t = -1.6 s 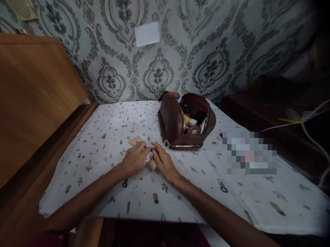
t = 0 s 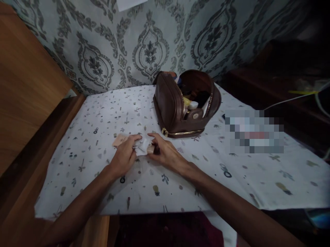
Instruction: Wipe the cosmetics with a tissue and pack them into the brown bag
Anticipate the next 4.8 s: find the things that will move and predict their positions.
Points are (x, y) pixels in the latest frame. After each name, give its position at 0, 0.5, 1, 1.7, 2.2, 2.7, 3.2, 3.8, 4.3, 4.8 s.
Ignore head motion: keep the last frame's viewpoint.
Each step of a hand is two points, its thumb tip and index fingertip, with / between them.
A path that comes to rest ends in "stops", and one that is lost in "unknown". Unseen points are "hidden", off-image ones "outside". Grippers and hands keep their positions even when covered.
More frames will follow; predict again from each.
peach cosmetic tube: (134, 144) (134, 145) (134, 145) (133, 145) (134, 143) (134, 140) (135, 140) (139, 139) (136, 138) (139, 137)
crumpled white tissue: (142, 145) (150, 152) (119, 138) (151, 153) (120, 137) (150, 149) (139, 143) (130, 138) (149, 145) (124, 132)
left hand: (133, 149)/(145, 137) (142, 150)/(153, 148) (112, 141)/(122, 135) (140, 151)/(152, 148) (112, 139)/(121, 133) (143, 149)/(153, 145) (129, 144)/(140, 138) (123, 140)/(132, 132) (141, 146)/(151, 140) (119, 137)/(125, 125)
right hand: (149, 154)/(146, 135) (152, 152)/(147, 135) (150, 152)/(146, 146) (153, 150)/(144, 145) (149, 146)/(147, 141) (153, 145)/(146, 140) (150, 146)/(148, 140) (152, 146)/(149, 140) (153, 146)/(151, 135) (152, 145)/(151, 143)

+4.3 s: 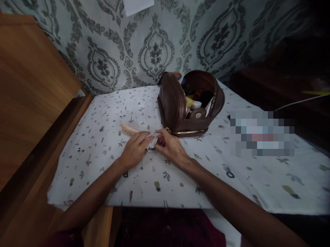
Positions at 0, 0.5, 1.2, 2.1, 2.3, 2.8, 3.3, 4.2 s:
peach cosmetic tube: (139, 136) (142, 135) (145, 137) (142, 134) (143, 134) (142, 132) (145, 133) (147, 132)
crumpled white tissue: (152, 143) (128, 131) (134, 130) (144, 138) (129, 132) (150, 142) (133, 129) (140, 131)
left hand: (144, 143)/(154, 138) (123, 135)/(129, 124) (128, 133)/(137, 124) (135, 141)/(145, 130) (123, 136)/(130, 124) (142, 144)/(152, 130) (128, 132)/(136, 120) (133, 133)/(143, 122)
right hand: (156, 145)/(154, 134) (155, 143)/(154, 141) (154, 145)/(151, 140) (155, 142)/(155, 139) (156, 142)/(152, 135) (154, 137)/(152, 135) (156, 135)/(153, 133) (156, 135)/(154, 135)

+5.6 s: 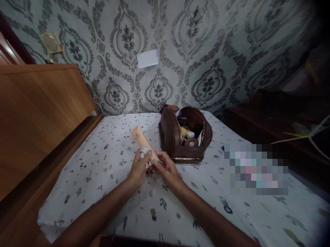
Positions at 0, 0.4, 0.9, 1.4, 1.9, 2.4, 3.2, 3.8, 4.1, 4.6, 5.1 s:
peach cosmetic tube: (145, 145) (140, 150) (138, 153) (138, 152) (139, 148) (142, 153) (159, 156) (167, 167) (180, 157) (204, 111) (195, 114)
crumpled white tissue: (145, 155) (130, 147) (124, 143) (127, 148) (127, 149) (134, 155) (140, 171) (137, 154) (149, 139) (139, 147) (140, 154)
left hand: (153, 150)/(149, 150) (132, 135)/(132, 136) (123, 129)/(132, 130) (128, 130)/(133, 131) (127, 135)/(128, 138) (146, 143)/(143, 146) (152, 172)/(148, 167) (150, 149)/(148, 154) (163, 129)/(160, 136) (150, 142)/(149, 144) (151, 147)/(150, 150)
right hand: (153, 160)/(152, 156) (150, 164)/(148, 160) (151, 165)/(147, 165) (147, 167)/(144, 166) (147, 167)/(148, 163) (146, 172)/(149, 164) (156, 162)/(151, 162) (189, 177)/(183, 170) (195, 177)/(185, 153) (211, 109)/(211, 106) (194, 112)/(192, 115)

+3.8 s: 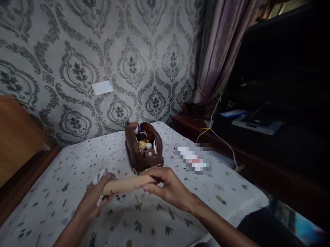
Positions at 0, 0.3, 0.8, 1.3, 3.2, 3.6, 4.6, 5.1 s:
peach cosmetic tube: (129, 184) (137, 171) (148, 127) (147, 129) (147, 134) stops
crumpled white tissue: (100, 183) (108, 162) (101, 173) (105, 180) (108, 179) (107, 179) (118, 147) (123, 134)
left hand: (113, 172)/(113, 177) (120, 149)/(121, 156) (112, 164)/(114, 166) (115, 169)/(117, 172) (120, 172)/(120, 177) (118, 169)/(118, 171) unknown
right hand: (142, 187)/(139, 182) (146, 184)/(139, 166) (150, 126)/(153, 122) (145, 128)/(145, 130) (144, 138)/(150, 131) (145, 134)/(150, 129) unknown

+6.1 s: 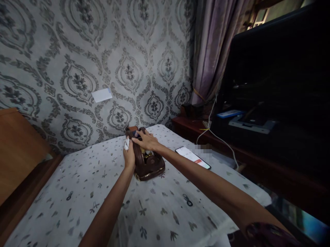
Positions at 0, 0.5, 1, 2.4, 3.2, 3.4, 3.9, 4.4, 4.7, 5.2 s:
crumpled white tissue: (127, 144) (124, 144) (123, 151) (122, 169) stops
left hand: (131, 139)/(131, 136) (129, 139)/(131, 136) (126, 144)/(126, 141) (136, 124)/(136, 124) (137, 121)/(136, 120) (140, 123)/(139, 122) (140, 133)/(145, 130) (139, 135)/(143, 131) (138, 139)/(142, 133) (151, 153)/(155, 145)
right hand: (131, 139)/(136, 132) (131, 147)/(132, 137) stops

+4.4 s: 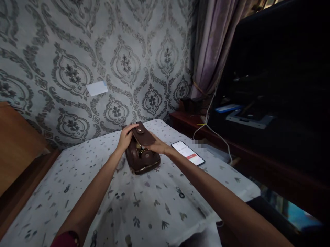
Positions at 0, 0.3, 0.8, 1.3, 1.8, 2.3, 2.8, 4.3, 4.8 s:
left hand: (134, 129)/(139, 125) (133, 134)/(138, 128) (145, 148)/(150, 140) (139, 149)/(147, 143) (136, 151)/(146, 144) (132, 135)/(127, 126) (134, 136)/(135, 130) unknown
right hand: (139, 142)/(137, 131) (145, 137)/(141, 132) unknown

